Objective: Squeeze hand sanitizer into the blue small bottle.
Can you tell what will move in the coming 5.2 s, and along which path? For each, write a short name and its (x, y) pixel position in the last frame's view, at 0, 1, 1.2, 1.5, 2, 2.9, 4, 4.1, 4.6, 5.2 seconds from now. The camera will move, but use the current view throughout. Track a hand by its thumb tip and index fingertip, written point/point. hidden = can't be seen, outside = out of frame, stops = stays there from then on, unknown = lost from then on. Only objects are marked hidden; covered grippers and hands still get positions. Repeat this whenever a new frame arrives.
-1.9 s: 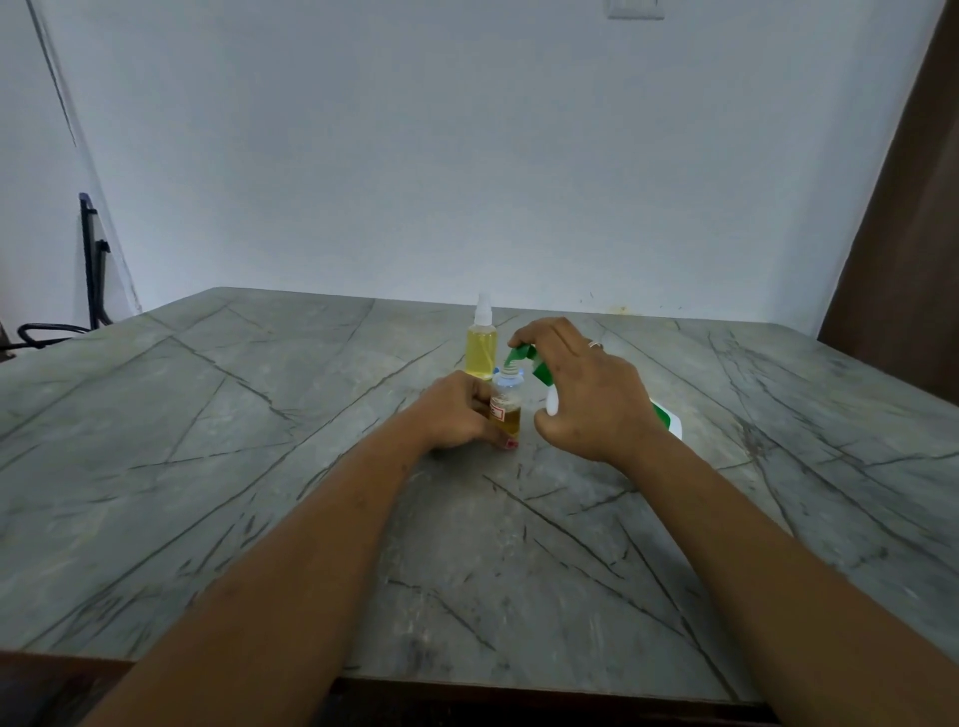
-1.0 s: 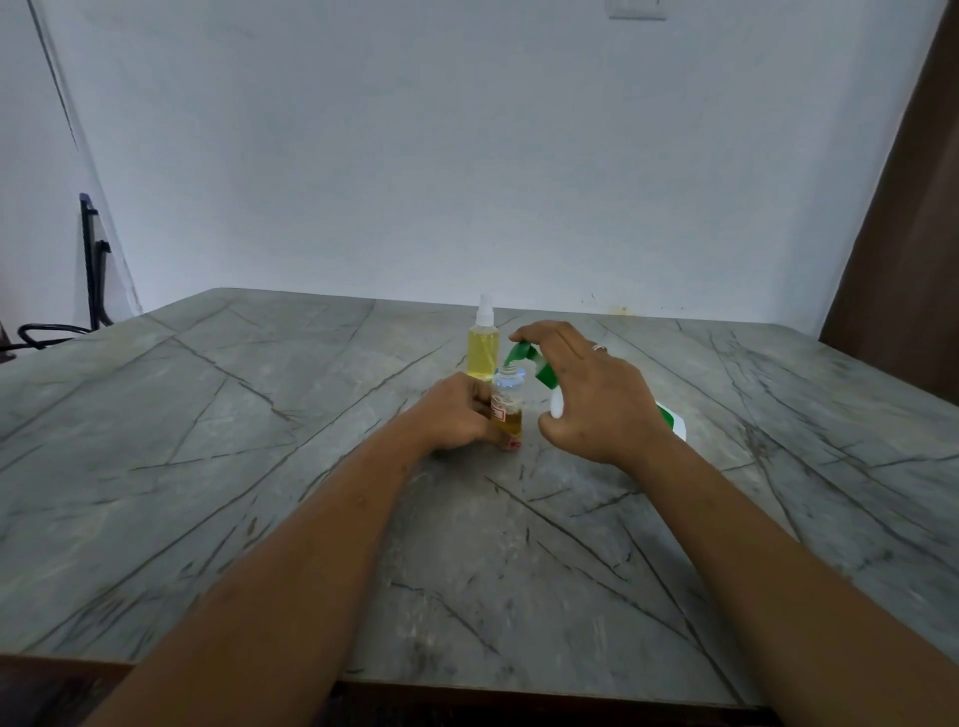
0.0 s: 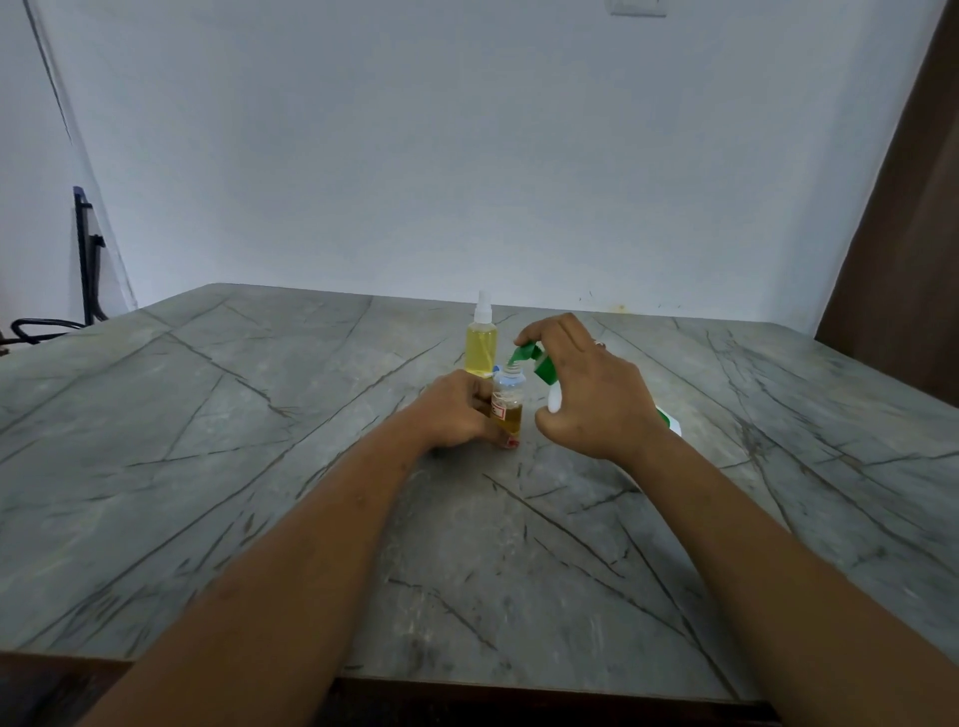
left hand: (517, 440)/(522, 415) (519, 439)/(519, 411) (518, 437)/(520, 414) (518, 439)/(520, 414) (522, 443)/(523, 398) (519, 424)/(515, 397) stops

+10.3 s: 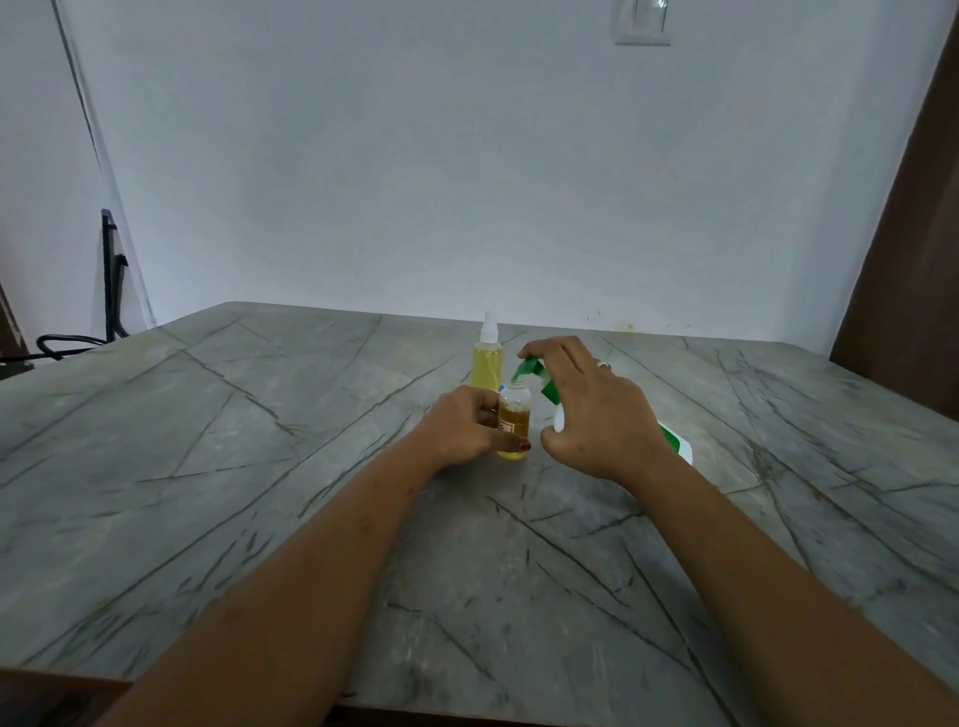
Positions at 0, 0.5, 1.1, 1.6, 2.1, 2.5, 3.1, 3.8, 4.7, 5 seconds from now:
right hand: (541, 433)/(523, 359) (541, 433)/(518, 340) (520, 447)/(515, 342) (545, 431)/(523, 360) (536, 425)/(519, 346) (537, 426)/(525, 361) (538, 424)/(526, 360) (532, 424)/(517, 339) (538, 425)/(522, 358) (536, 425)/(524, 360)

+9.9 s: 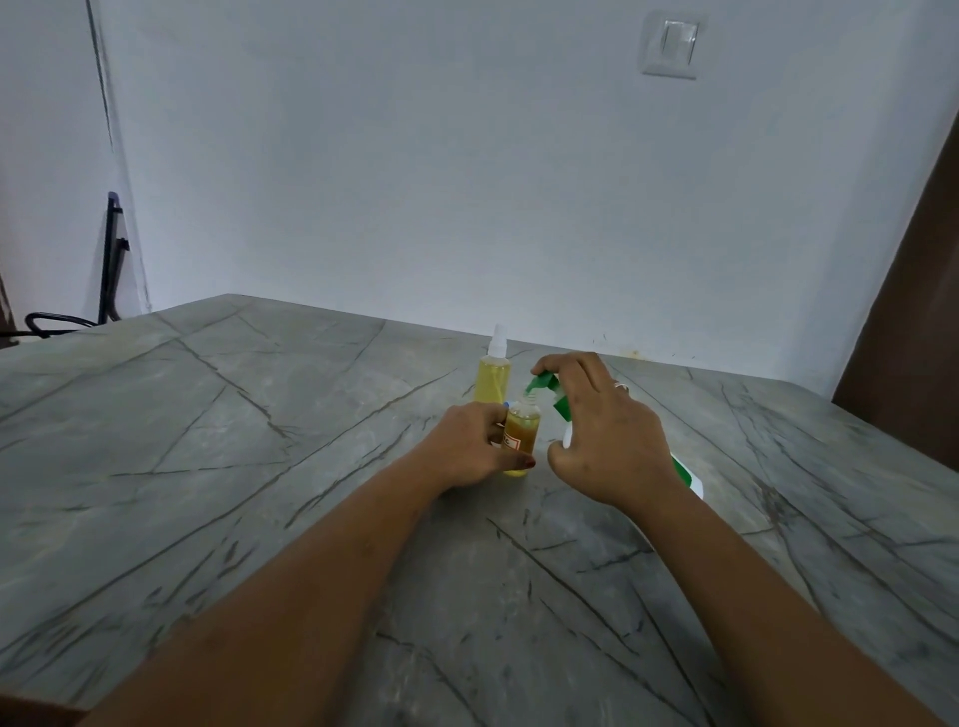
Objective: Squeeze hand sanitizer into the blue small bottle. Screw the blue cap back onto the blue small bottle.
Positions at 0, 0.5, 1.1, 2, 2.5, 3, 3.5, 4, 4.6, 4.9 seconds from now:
white sanitizer bottle with green pump: (608, 450) (608, 452) (610, 450) (609, 448) (610, 448) (610, 451) (621, 452) (628, 432) (628, 412) (606, 394)
small clear bottle with orange label: (520, 438) (520, 437) (521, 437) (521, 438) (520, 438) (521, 437) (519, 433) (516, 430) (502, 419) (492, 416)
left hand: (537, 455)/(523, 417) (538, 457)/(521, 417) (538, 457)/(523, 418) (536, 458)/(523, 420) (537, 456)/(524, 420) (536, 456)/(526, 420) (535, 455)/(523, 421) (535, 452)/(521, 419) (521, 440)/(497, 417) (509, 431)/(480, 408)
right hand: (546, 449)/(537, 378) (543, 449)/(535, 374) (545, 447)/(540, 372) (548, 450)/(539, 383) (546, 449)/(540, 385) (548, 450)/(541, 384) (571, 423)/(583, 333) (591, 394)/(644, 318) (606, 389)/(629, 373) (588, 374)/(612, 362)

